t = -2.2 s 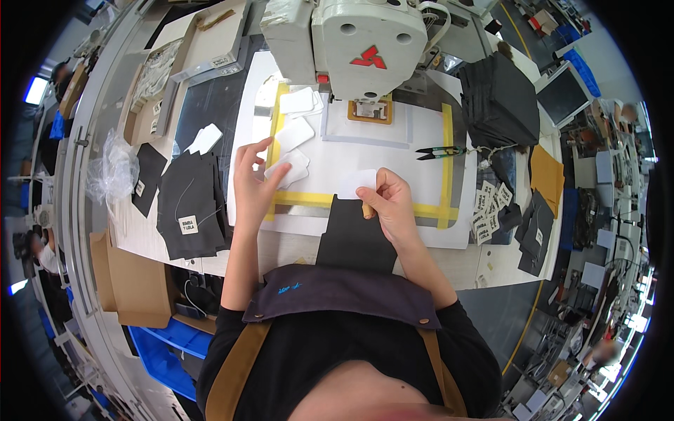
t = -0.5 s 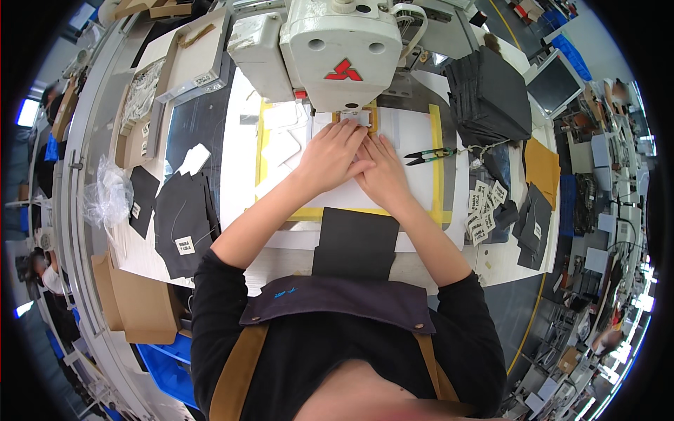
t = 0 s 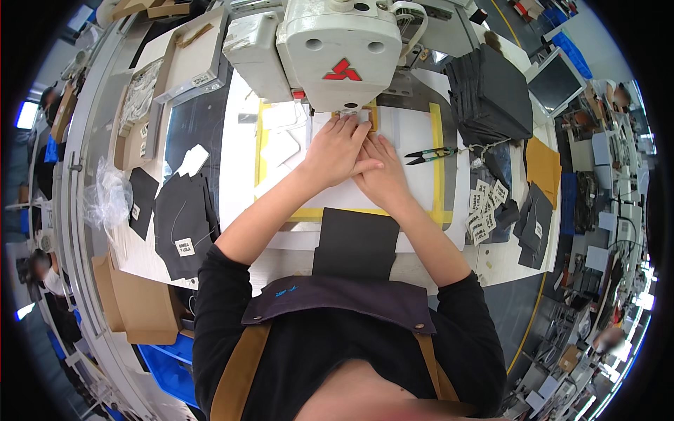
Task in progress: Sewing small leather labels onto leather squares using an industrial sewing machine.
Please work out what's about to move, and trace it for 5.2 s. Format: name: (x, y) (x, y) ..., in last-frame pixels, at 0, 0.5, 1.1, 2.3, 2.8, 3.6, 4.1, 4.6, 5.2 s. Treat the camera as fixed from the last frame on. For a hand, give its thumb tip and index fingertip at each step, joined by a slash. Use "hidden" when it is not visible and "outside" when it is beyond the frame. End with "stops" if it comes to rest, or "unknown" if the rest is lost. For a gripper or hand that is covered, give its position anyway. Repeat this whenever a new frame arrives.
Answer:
black leather square: (358, 244) (358, 244) (358, 244) (358, 244) (358, 244) (359, 251) (360, 250) (367, 216) (390, 194)
left hand: (381, 166)/(363, 123) (382, 167)/(363, 123) (382, 167)/(364, 122) (364, 171)/(375, 149) (369, 231)/(373, 214) (364, 233)/(378, 219) (364, 231)/(368, 227) (377, 185)/(375, 172) (362, 225)/(368, 220)
right hand: (350, 165)/(354, 139) (350, 166)/(354, 140) (349, 166)/(353, 141) (396, 172)/(400, 151) (415, 189)/(416, 175) (396, 229)/(402, 224) (409, 224)/(415, 220) (397, 226)/(399, 200) (412, 213)/(422, 176)

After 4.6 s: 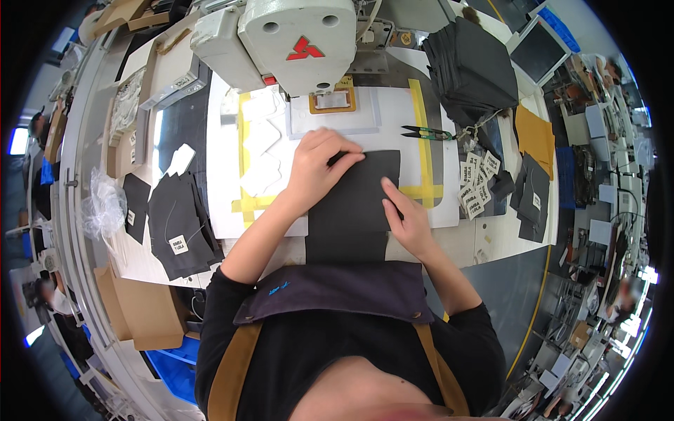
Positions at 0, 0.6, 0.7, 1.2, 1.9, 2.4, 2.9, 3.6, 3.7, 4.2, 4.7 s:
black leather square: (354, 196) (377, 173) (381, 170) (392, 160) (391, 159) (394, 153) (391, 138) (358, 109) (339, 106) (333, 105) (333, 107)
left hand: (360, 163)/(356, 150) (350, 207)/(357, 201) (347, 207)/(353, 202) (374, 160)/(357, 109) (363, 143)/(350, 102) (382, 204)/(396, 173) (347, 161)/(357, 155) (316, 139)/(327, 129) (309, 138)/(319, 125) (321, 150)/(316, 129) (317, 151)/(309, 129)
right hand: (386, 205)/(386, 177) (402, 190)/(409, 152) (405, 188)/(416, 148) (414, 182)/(426, 144) (413, 184)/(426, 145) (414, 177)/(429, 143) (409, 161)/(427, 126) (382, 124)/(387, 89) (374, 127)/(370, 103) (367, 128)/(362, 119) (368, 130)/(361, 120)

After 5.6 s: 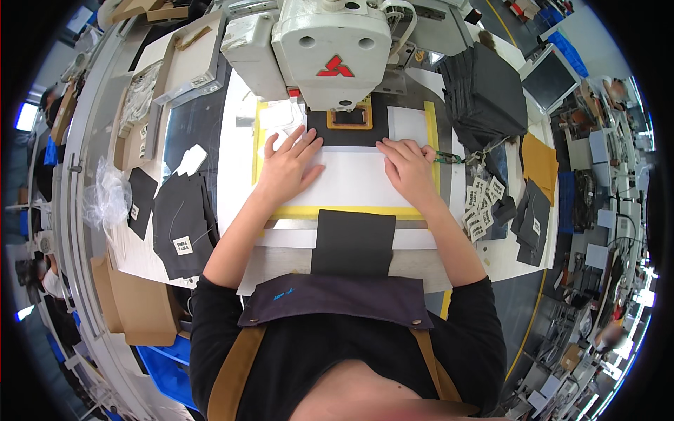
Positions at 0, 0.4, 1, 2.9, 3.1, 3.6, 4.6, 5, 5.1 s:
cream printed label: hidden hidden hidden (363, 211) (349, 170) (346, 119) stops
left hand: (319, 166)/(318, 142) (317, 165)/(318, 141) (314, 111)/(309, 103) (349, 207)/(368, 193) (338, 175)/(342, 165) (338, 151)/(343, 128) (343, 152)/(334, 115) (342, 150)/(323, 110) (342, 151)/(323, 110)
right hand: (388, 160)/(381, 147) (389, 164)/(382, 147) (390, 168)/(384, 151) (369, 209)/(371, 204) (351, 182)/(355, 176) (358, 125)/(353, 120) (359, 141)/(349, 121) stops

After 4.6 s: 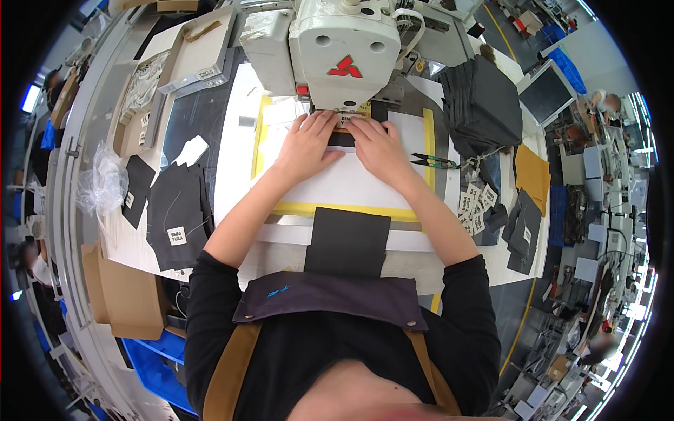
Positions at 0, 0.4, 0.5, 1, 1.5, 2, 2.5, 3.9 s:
cream printed label: (344, 121) (344, 121) (345, 120) (347, 121) (346, 125) (344, 120) hidden (330, 121)
left hand: (341, 154)/(335, 117) (340, 153)/(324, 112) (341, 153)/(325, 112) (342, 154)/(326, 112) (339, 153)/(325, 113) (333, 145)/(323, 109) (330, 138)/(317, 109) (312, 135)/(316, 123)
right hand: (358, 144)/(350, 124) (353, 144)/(343, 126) (354, 144)/(346, 127) (357, 145)/(350, 127) (357, 145)/(350, 128) (357, 137)/(350, 124) (359, 134)/(354, 120) (344, 158)/(347, 144)

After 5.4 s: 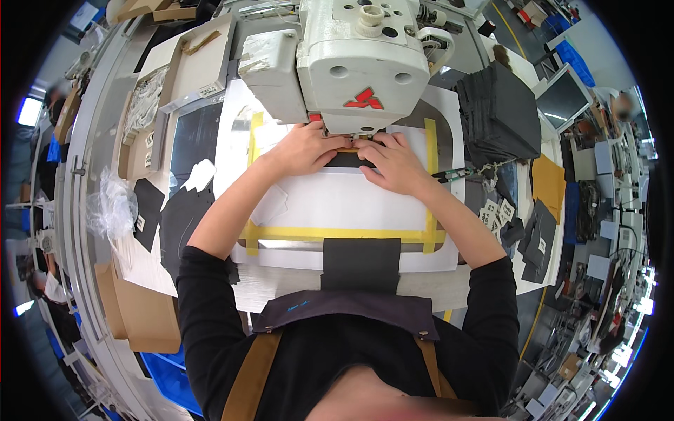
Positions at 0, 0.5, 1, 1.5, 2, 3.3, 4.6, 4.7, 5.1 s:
black leather square: (351, 151) (351, 151) (351, 151) (351, 151) (351, 151) (351, 151) (367, 253) stops
cream printed label: (353, 140) (359, 142) (359, 142) (359, 142) (359, 142) (359, 142) (385, 260) stops
left hand: (334, 155)/(347, 146) (333, 155)/(346, 146) (331, 153)/(345, 146) (330, 152)/(345, 147) (326, 140)/(338, 133) (324, 165)/(336, 162) (377, 290)/(387, 287) (380, 290)/(387, 287) (392, 288)/(390, 287)
right hand: (364, 170)/(364, 156) (369, 167)/(373, 154) (371, 164)/(377, 155) (368, 164)/(376, 158) (367, 145)/(378, 145) (392, 154)/(397, 154) (427, 234)/(429, 220) (443, 209)/(449, 188) (452, 167)/(454, 160)

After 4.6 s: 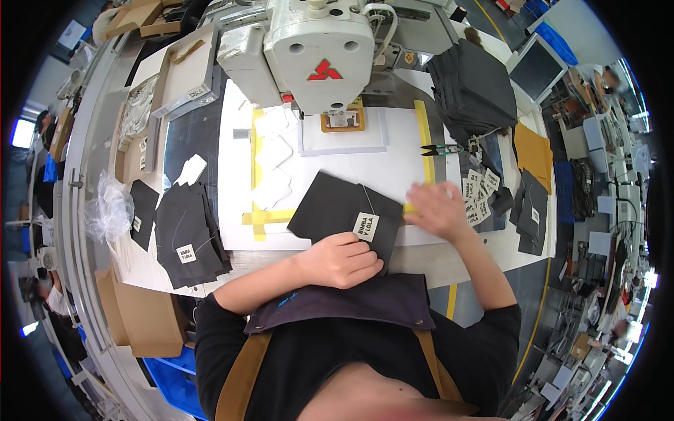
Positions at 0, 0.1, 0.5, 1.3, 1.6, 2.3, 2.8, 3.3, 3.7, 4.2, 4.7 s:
black leather square: (345, 219) (350, 223) (349, 229) (355, 229) (331, 201) (345, 172) (163, 219) (184, 239) stops
white backing patch: hidden hidden hidden hidden (346, 195) (331, 183) hidden hidden hidden hidden hidden
cream printed label: (365, 226) (366, 228) (366, 232) (375, 231) (332, 232) (223, 232) (160, 231) (190, 260) stops
green and black thread snips: (441, 149) (441, 149) (425, 139) (375, 159) (396, 146) (398, 147) (400, 149) (400, 149) (400, 149) (402, 148) (424, 160)
left hand: (365, 265)/(375, 260) (369, 267)/(376, 262) (382, 266)/(380, 265) (388, 259)/(395, 253) (324, 166)/(326, 166) (307, 168)/(306, 158) (157, 250)/(156, 246) (192, 285)/(196, 274) (210, 247)/(217, 237) (268, 193)/(268, 182) (274, 198)/(270, 184)
right hand: (412, 209)/(412, 195) (426, 184)/(429, 162) (430, 141)/(431, 136) (366, 163)/(382, 149) (377, 147)/(384, 127) (352, 182)/(355, 179) (359, 200)/(354, 190) (362, 207)/(361, 192) (378, 203)/(379, 179) (398, 159)/(398, 142) (420, 154)/(424, 145)

